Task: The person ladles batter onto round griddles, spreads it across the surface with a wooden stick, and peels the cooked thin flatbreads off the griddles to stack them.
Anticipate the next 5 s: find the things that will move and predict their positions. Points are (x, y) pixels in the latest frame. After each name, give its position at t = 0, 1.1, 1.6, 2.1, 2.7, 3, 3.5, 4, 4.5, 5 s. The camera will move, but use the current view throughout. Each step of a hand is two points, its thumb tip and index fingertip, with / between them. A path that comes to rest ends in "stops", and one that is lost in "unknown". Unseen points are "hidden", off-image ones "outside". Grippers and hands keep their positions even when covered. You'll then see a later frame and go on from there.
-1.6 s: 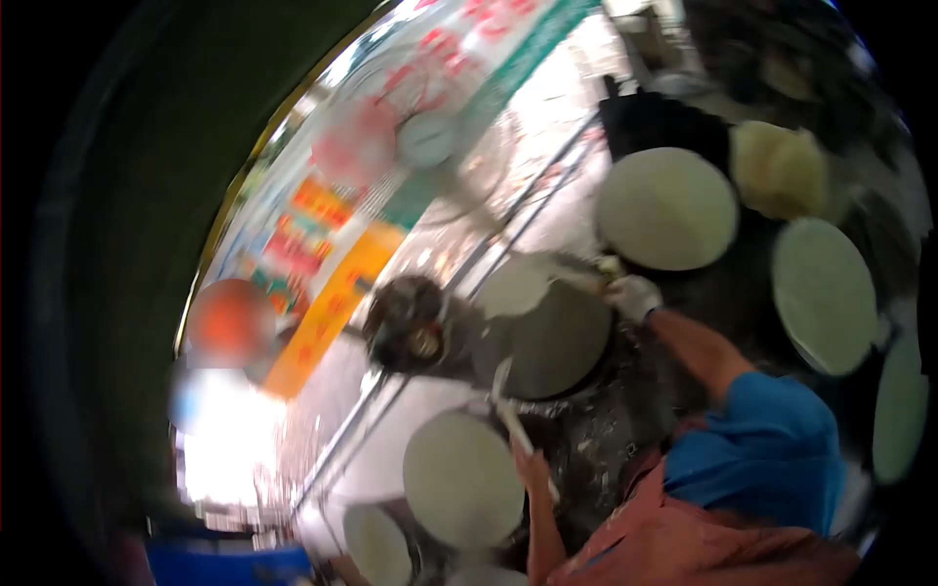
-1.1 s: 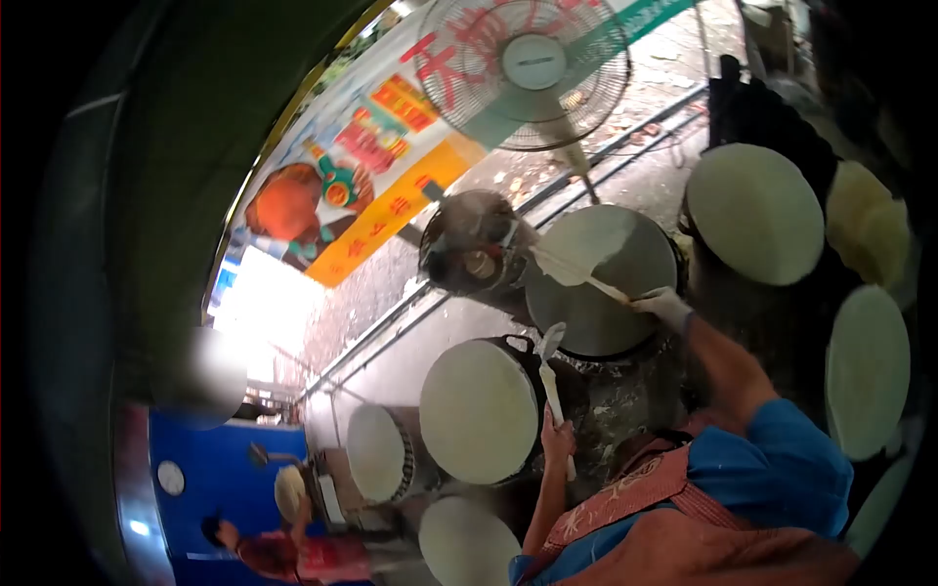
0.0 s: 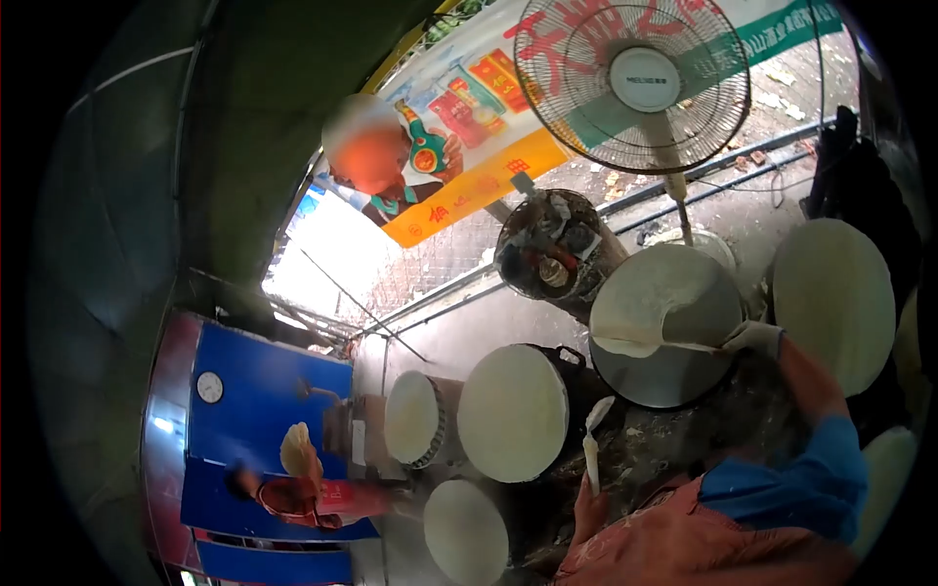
metal ladle with wooden handle: (591, 447) (584, 502) (559, 521) (541, 548) (578, 522) (606, 511) (596, 510) (570, 495) (593, 421) (594, 474)
long flat wooden spreading stick: (667, 344) (657, 330) (699, 414) (639, 433) (727, 371) (721, 369) (701, 372) (742, 327) (731, 373) (676, 440)
left hand: (604, 491)/(590, 472) (599, 542)/(582, 523) (560, 558)/(553, 534) (537, 585)/(539, 575) (564, 554)/(558, 564) (587, 552)/(578, 564) (574, 548)/(564, 559) (563, 526)/(553, 537) (595, 439)/(587, 447) (594, 483)/(604, 491)
right hand: (723, 344)/(721, 339) (695, 323)/(693, 320) (723, 468)/(721, 461) (659, 466)/(666, 457) (730, 414)/(732, 414) (736, 424)/(740, 414) (728, 392)/(728, 387) (742, 373)/(742, 371) (750, 409)/(756, 413) (701, 486)/(710, 477)

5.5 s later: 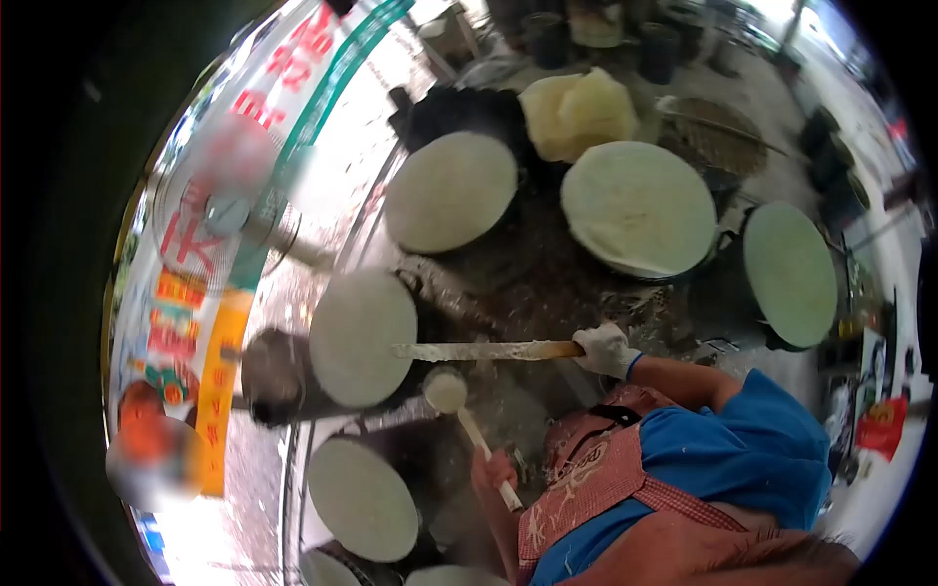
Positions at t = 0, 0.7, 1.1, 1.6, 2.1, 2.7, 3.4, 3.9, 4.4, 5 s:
metal ladle with wooden handle: (471, 428) (504, 387) (531, 355) (582, 308) (539, 316) (418, 269) (405, 245) (382, 306) (576, 514) outside
long flat wooden spreading stick: (491, 352) (606, 190) (639, 8) (644, 80) (643, 133) (509, 189) (442, 220) (465, 220) (502, 428) outside
thin round flatbread: (639, 208) (643, 203) (673, 93) (713, 99) (719, 127) stops
left hand: (476, 448)/(488, 460) (495, 401)/(496, 418) (523, 369)/(527, 386) (575, 315)/(584, 330) (541, 336)/(551, 335) (424, 277)/(429, 292) (407, 243)/(412, 249) (394, 339)/(398, 320) (582, 515)/(598, 517) outside
right hand: (577, 354)/(582, 341) (687, 214)/(689, 207) (715, 59)/(713, 56) (771, 119)/(772, 123) (674, 169)/(677, 163) (558, 211)/(556, 204) (496, 236)/(497, 235) (500, 224)/(504, 220) (555, 376)/(559, 376) outside

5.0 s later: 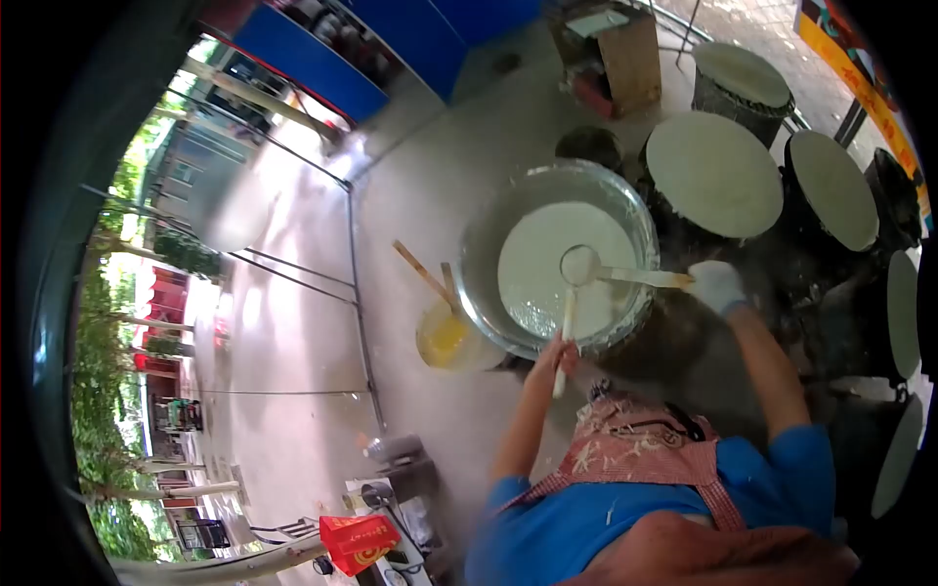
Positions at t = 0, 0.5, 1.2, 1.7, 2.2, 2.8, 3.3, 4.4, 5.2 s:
metal ladle with wooden handle: (570, 311) (547, 308) (485, 230) (782, 343) (833, 571) hidden (854, 493) (852, 474) (852, 451)
long flat wooden spreading stick: (635, 277) (603, 321) (597, 258) (770, 412) outside outside outside (800, 584) (796, 565)
left hand: (568, 340)/(568, 336) (548, 314)/(540, 324) (471, 237)/(460, 262) (770, 341)/(767, 352) (828, 564)/(828, 564) unknown
right hand: (691, 291)/(696, 286) (641, 354)/(657, 350) (646, 318)/(660, 317) (747, 476)/(746, 474) outside outside (789, 585)/(783, 585) outside outside

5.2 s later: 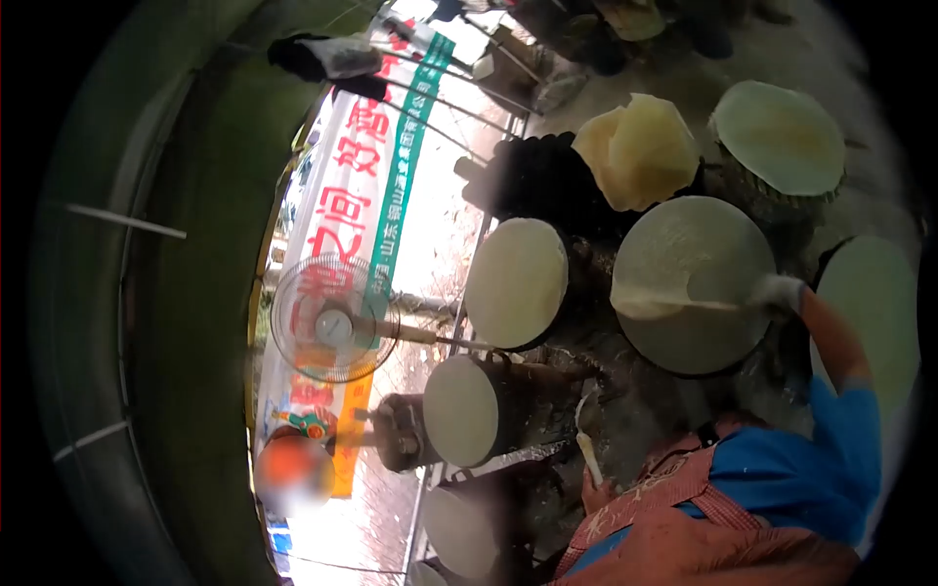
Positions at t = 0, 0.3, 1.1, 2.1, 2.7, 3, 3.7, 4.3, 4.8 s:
metal ladle with wooden handle: (586, 447) (586, 461) (562, 473) (534, 493) (592, 471) (613, 459) (580, 464) (587, 417) (656, 367)
long flat wooden spreading stick: (692, 305) (655, 263) (771, 375) (723, 375) (756, 347) (769, 331) (728, 342) (755, 306) (712, 371)
left hand: (608, 479)/(590, 463) (608, 490)/(587, 476) (571, 507)/(559, 488) (537, 535)/(550, 521) (586, 505)/(581, 514) (601, 491)/(596, 501) (584, 490)/(578, 501) (588, 436)/(582, 449) (654, 381)/(654, 386)
right hand: (748, 303)/(745, 299) (723, 263)/(725, 264) (837, 419)/(836, 425) (727, 413)/(729, 409) (760, 400)/(761, 401) (771, 381)/(777, 374) (743, 380)/(742, 376) (771, 353)/(779, 357) (736, 417)/(741, 409)

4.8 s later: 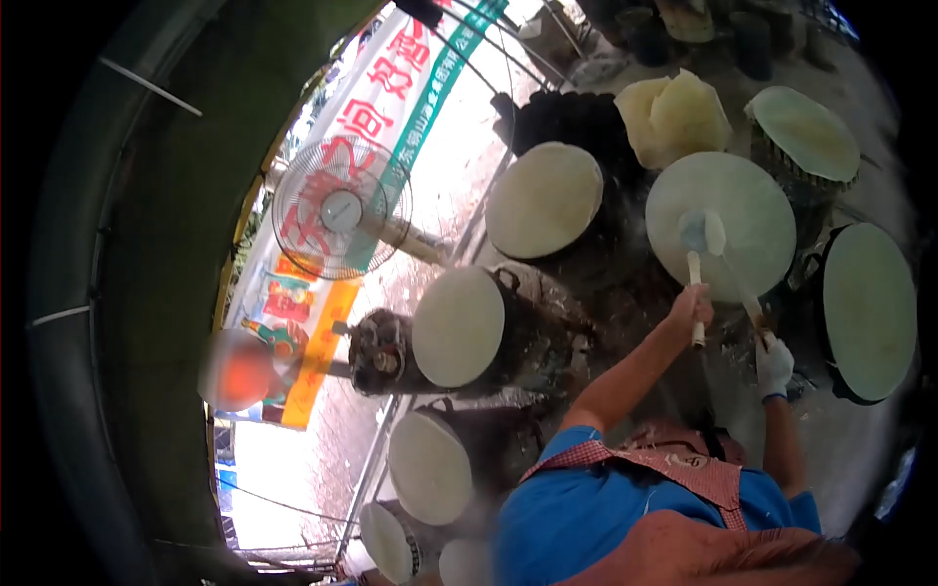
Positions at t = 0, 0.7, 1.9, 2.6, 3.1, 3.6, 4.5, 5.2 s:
metal ladle with wooden handle: (695, 274) (571, 349) (554, 533) (526, 556) (517, 558) (519, 573) outside outside
long flat wooden spreading stick: (743, 293) (612, 295) (458, 514) (290, 461) (290, 492) (268, 520) (380, 561) outside
thin round flatbread: (429, 467) (429, 467) (416, 472) (341, 433) (332, 442) (331, 514) (387, 541) (386, 539)
left hand: (692, 288)/(691, 295) (569, 365)/(577, 363) (571, 539)/(563, 530) (546, 561)/(539, 551) (532, 561)/(530, 550) (530, 569)/(521, 561) outside outside
right hand: (764, 342)/(768, 336) (683, 331)/(684, 321) (474, 472)/(448, 470) (308, 416)/(305, 414) (280, 450)/(280, 450) (282, 513)/(285, 510) (390, 543)/(390, 538) outside

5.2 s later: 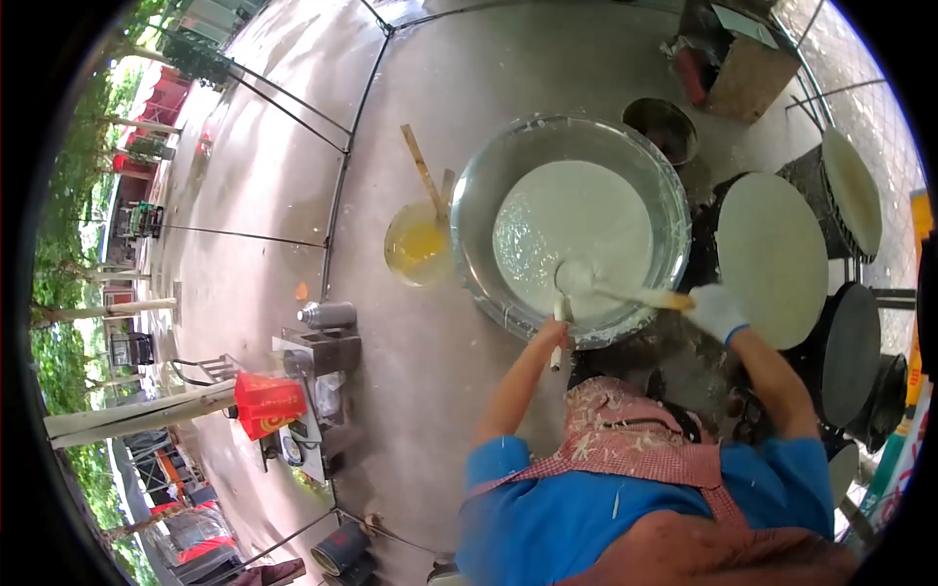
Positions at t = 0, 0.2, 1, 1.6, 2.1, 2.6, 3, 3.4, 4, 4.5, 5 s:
metal ladle with wooden handle: (563, 311) (566, 310) (467, 307) (725, 439) (884, 393) (890, 347) (840, 344) (816, 347) (822, 366) (767, 365) (771, 383)
long flat wooden spreading stick: (638, 294) (640, 295) (655, 248) (739, 425) (870, 458) (874, 404) (879, 404) (870, 385) (881, 395) (884, 369) (856, 372)
left hand: (571, 317)/(566, 318) (572, 316)/(567, 323) (473, 365)/(467, 383) (722, 433)/(730, 446) (870, 407)/(871, 399) (872, 357)/(887, 343) (819, 364)/(834, 342) (793, 374)/(805, 349) (800, 400)/(815, 372) (751, 408)/(750, 377) (753, 429)/(759, 398)
right hand: (689, 307)/(701, 302) (688, 324)/(702, 319) (737, 349)/(736, 327) (747, 474)/(750, 463) (834, 504)/(833, 505) (852, 439)/(850, 437) (861, 428)/(857, 426) (850, 416)/(848, 411) (866, 427)/(862, 424) (873, 410)/(869, 416) (857, 412)/(854, 415)

